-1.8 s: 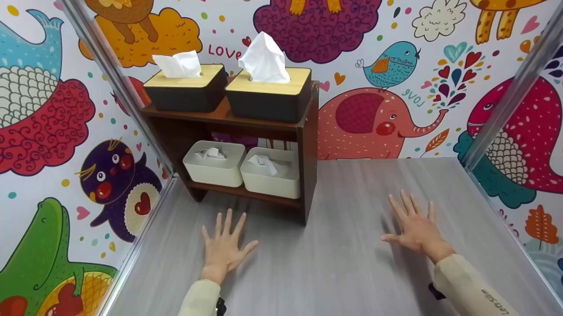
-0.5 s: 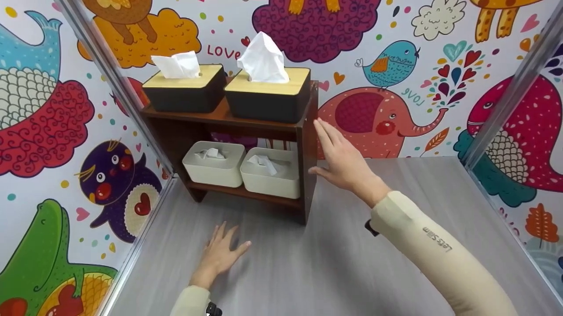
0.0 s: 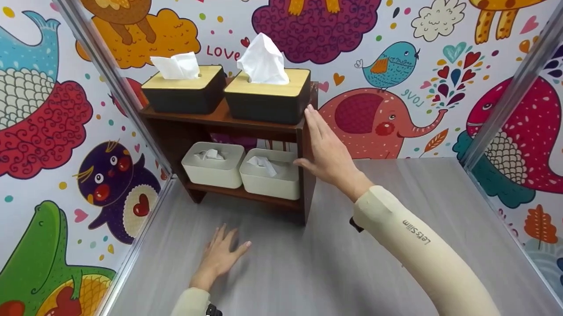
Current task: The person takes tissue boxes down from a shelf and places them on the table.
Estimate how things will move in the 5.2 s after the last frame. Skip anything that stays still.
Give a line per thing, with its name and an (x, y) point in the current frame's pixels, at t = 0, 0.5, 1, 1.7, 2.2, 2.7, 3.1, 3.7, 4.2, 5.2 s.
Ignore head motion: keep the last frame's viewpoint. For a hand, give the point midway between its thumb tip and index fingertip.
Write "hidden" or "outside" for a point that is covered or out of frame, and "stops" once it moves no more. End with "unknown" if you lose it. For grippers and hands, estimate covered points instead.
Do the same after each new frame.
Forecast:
brown wooden shelf: (235, 141) (235, 142) (235, 142) (240, 144) (245, 145) (252, 147) (264, 146) (289, 144) (315, 143) (317, 142)
left hand: (243, 240) (239, 238) (230, 235) (205, 209) (169, 158) (169, 144) (178, 143) (204, 142) (231, 141) (232, 138)
right hand: (298, 140) (297, 139) (298, 139) (312, 136) (321, 135) (330, 133) (342, 131) (370, 129) (396, 127) (403, 124)

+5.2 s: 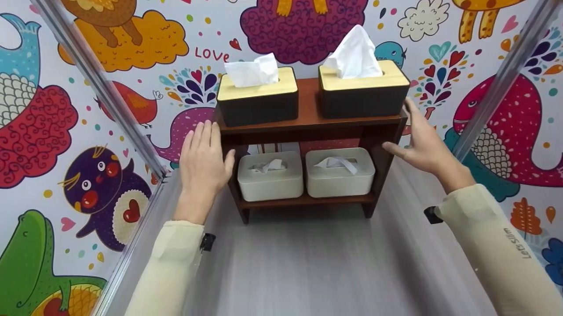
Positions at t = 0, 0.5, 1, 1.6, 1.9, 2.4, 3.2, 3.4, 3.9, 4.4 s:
black tissue box with wooden lid: (362, 88) (362, 88) (361, 88) (358, 90) (359, 90) (356, 93) (361, 99) (364, 104) (368, 127) (377, 156)
right hand: (393, 122) (395, 87) (373, 71) (364, 78) (361, 79) (359, 88) (363, 100) (365, 103) (374, 126) (384, 157)

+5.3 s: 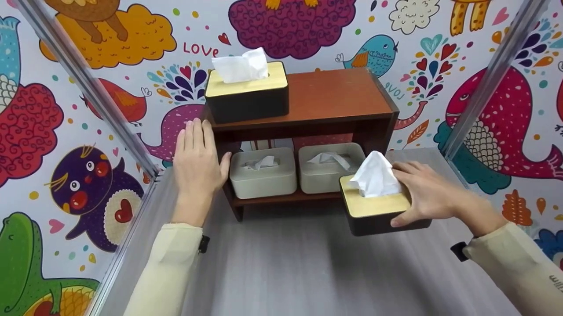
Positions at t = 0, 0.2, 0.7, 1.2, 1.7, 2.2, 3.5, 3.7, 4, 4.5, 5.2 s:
black tissue box with wooden lid: (384, 202) (389, 207) (407, 219) (423, 226) (427, 227) (421, 224) (420, 220) (417, 227) stops
right hand: (386, 201) (389, 207) (410, 221) (424, 227) (430, 230) (430, 230) (435, 228) (437, 211) (432, 188) (409, 154) (349, 110)

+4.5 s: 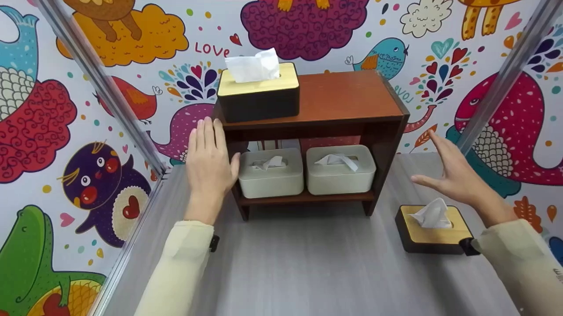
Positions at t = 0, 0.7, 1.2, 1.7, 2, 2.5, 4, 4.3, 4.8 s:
black tissue box with wooden lid: (259, 90) (259, 90) (259, 90) (259, 91) (259, 91) (262, 96) (268, 105) (277, 108) (287, 117)
right hand: (419, 157) (360, 112) (305, 95) (276, 74) (272, 75) (268, 88) (273, 105) (284, 110) (300, 125)

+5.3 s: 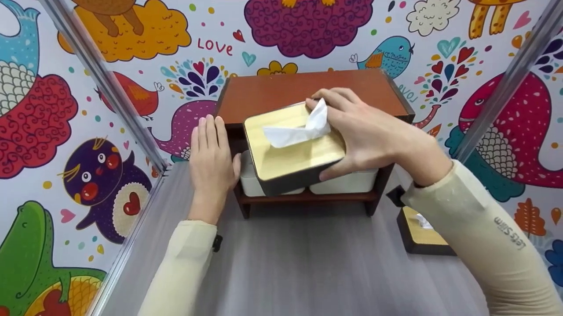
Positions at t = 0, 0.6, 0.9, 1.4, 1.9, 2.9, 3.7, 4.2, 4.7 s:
black tissue box with wooden lid: (297, 147) (316, 187) (324, 194) (336, 213) (352, 224) (368, 235) (374, 237) (382, 236) (383, 236)
right hand: (312, 146) (331, 183) (337, 195) (344, 212) (358, 223) (374, 237) (379, 239) (389, 240) (390, 241)

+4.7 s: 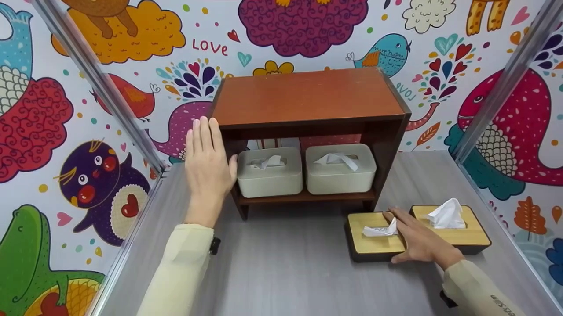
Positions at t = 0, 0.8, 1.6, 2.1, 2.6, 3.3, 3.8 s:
right hand: (388, 241) (377, 220) (341, 198) (336, 169) (330, 160) (329, 168) (329, 169)

